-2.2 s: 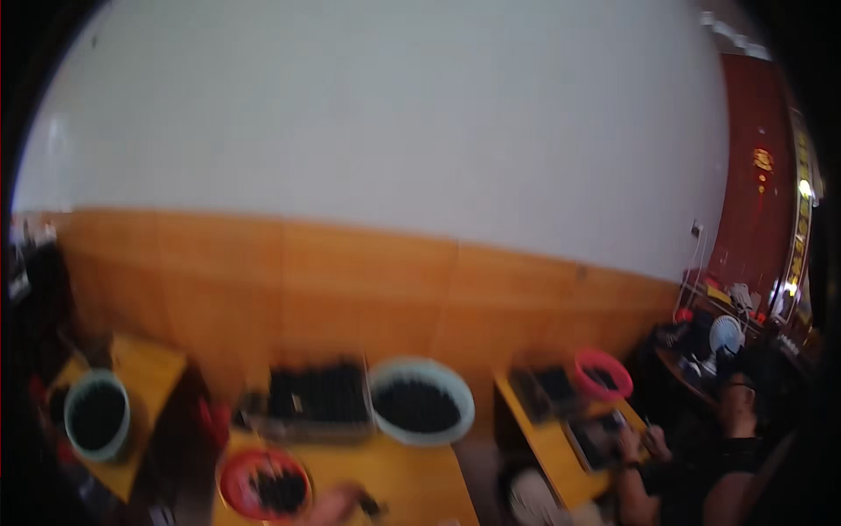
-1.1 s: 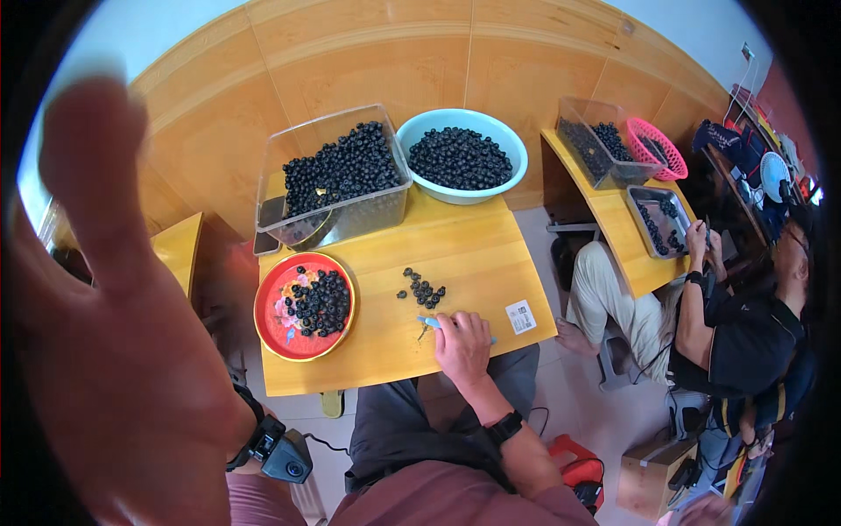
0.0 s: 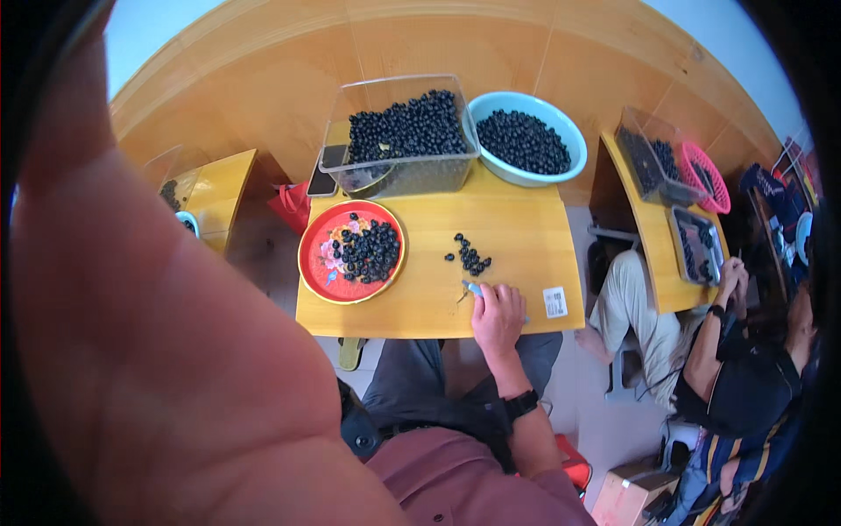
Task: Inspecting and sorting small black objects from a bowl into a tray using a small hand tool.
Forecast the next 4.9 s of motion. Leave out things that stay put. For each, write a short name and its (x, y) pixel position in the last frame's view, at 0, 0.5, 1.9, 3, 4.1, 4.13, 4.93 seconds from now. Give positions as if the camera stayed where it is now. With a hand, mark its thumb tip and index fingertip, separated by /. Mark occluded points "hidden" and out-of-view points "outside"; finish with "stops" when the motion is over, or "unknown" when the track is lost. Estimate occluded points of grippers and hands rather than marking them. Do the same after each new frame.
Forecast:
small black bead: (449, 256) (449, 256) (449, 256) (444, 277) (452, 285) stops

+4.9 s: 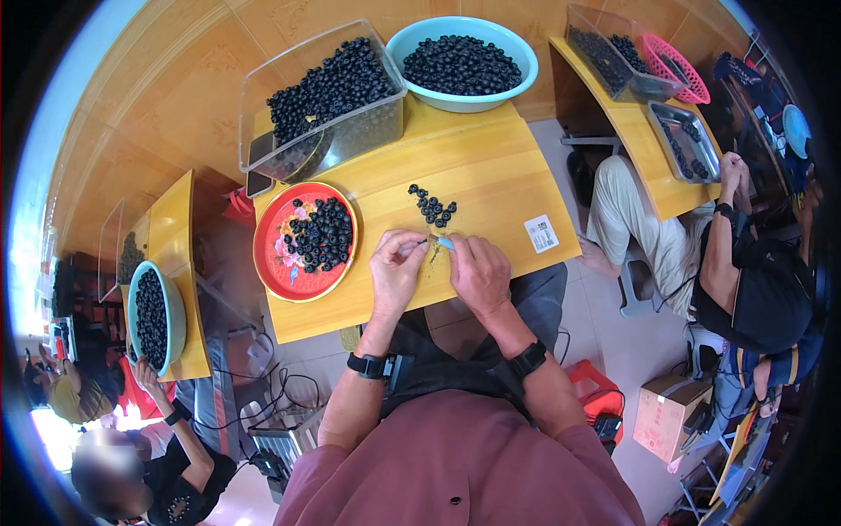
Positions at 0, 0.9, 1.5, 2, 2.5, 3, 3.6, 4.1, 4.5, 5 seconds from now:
small black bead: (423, 241) (428, 241) (424, 239) (424, 239) (421, 237) (429, 241) (422, 238) (348, 241) hidden hidden
left hand: (427, 245)/(421, 236) (430, 247)/(423, 232) (427, 245)/(422, 232) (432, 245)/(425, 235) (426, 242)/(421, 229) (431, 246)/(423, 231) (427, 244)/(421, 232) (358, 243)/(352, 232) (426, 299)/(421, 291) outside

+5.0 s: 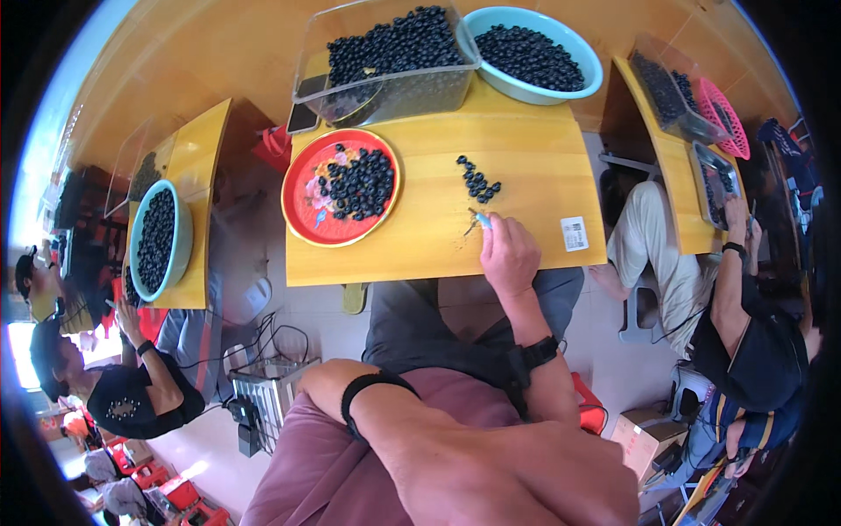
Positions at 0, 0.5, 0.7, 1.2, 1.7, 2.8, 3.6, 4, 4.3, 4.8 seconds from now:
small black bead: (461, 159) (461, 159) (458, 164) (449, 175) (442, 185) (454, 222) (446, 220) (408, 212) (447, 212) (453, 215)
left hand: outside outside/(538, 518) (503, 214)/(507, 207) (454, 167)/(457, 158) (447, 191)/(445, 182) (456, 227)/(452, 209) (447, 224)/(444, 214) (418, 218)/(408, 207) (451, 220)/(449, 208) (455, 221)/(451, 206)

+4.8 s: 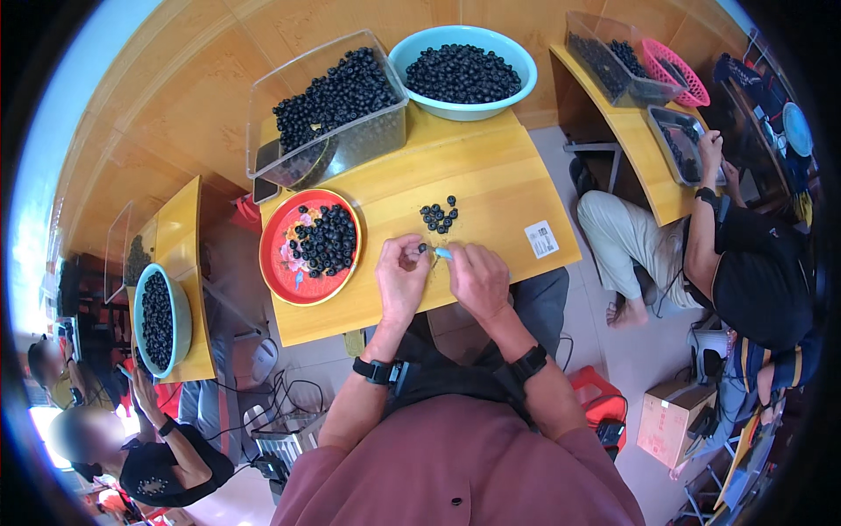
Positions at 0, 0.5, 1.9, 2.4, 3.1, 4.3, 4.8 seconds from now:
small black bead: (451, 200) (451, 200) (440, 195) (420, 252) stops
left hand: (425, 252)/(418, 240) (429, 256)/(421, 243) (441, 206)/(438, 195) (423, 258)/(414, 245) stops

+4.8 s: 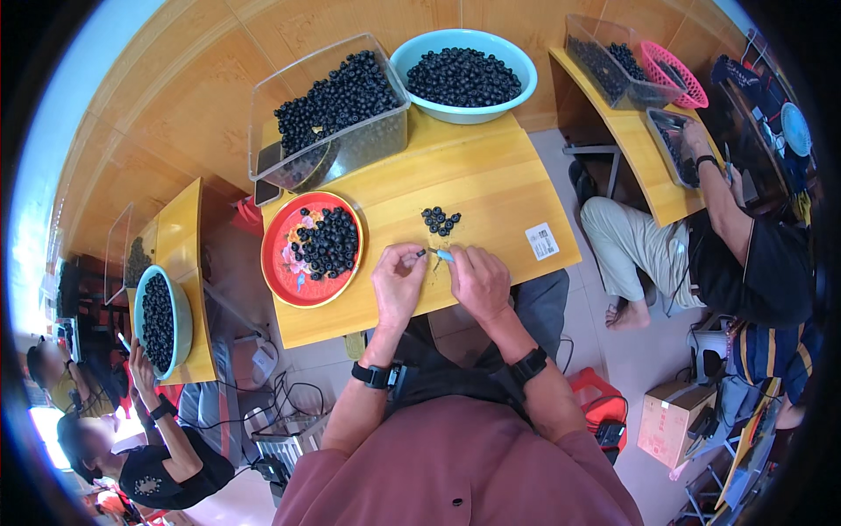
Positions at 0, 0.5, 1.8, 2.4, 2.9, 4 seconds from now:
small black bead: hidden hidden hidden (415, 238) (422, 247) (429, 251)
left hand: (425, 259)/(417, 248) (428, 259)/(421, 248) (426, 236)/(422, 224) (418, 244)/(411, 236) (425, 253)/(419, 243) (431, 257)/(422, 246)

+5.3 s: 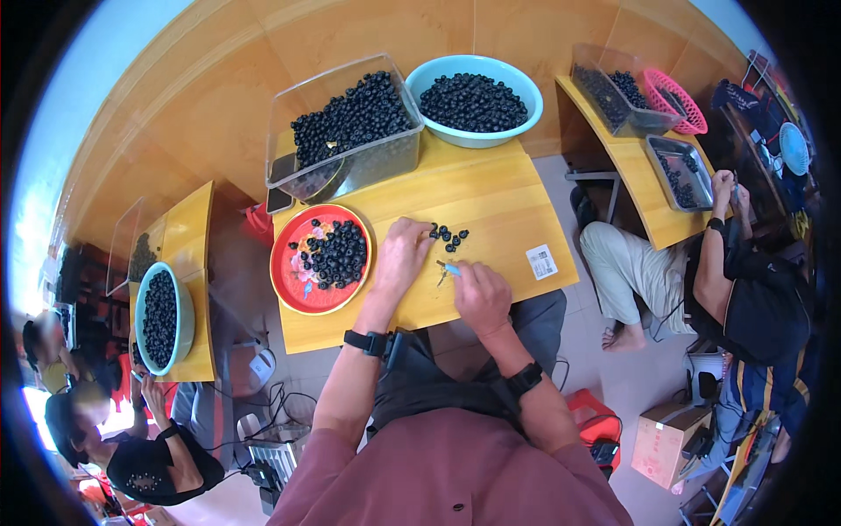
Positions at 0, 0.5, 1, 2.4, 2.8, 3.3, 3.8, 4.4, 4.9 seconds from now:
small black bead: (432, 234) (434, 241) (424, 261) (436, 267) (432, 267) (408, 269) hidden hidden hidden
small black bead: (434, 226) (434, 226) (434, 226) (434, 226) (434, 226) (434, 226) (434, 226) (423, 255) (427, 265)
left hand: (429, 240)/(427, 228) (433, 247)/(426, 236) (428, 265)/(427, 255) (437, 273)/(433, 258) (436, 273)/(429, 256) (407, 272)/(403, 266) (417, 236)/(419, 219) (426, 260)/(420, 249) (430, 269)/(426, 262)

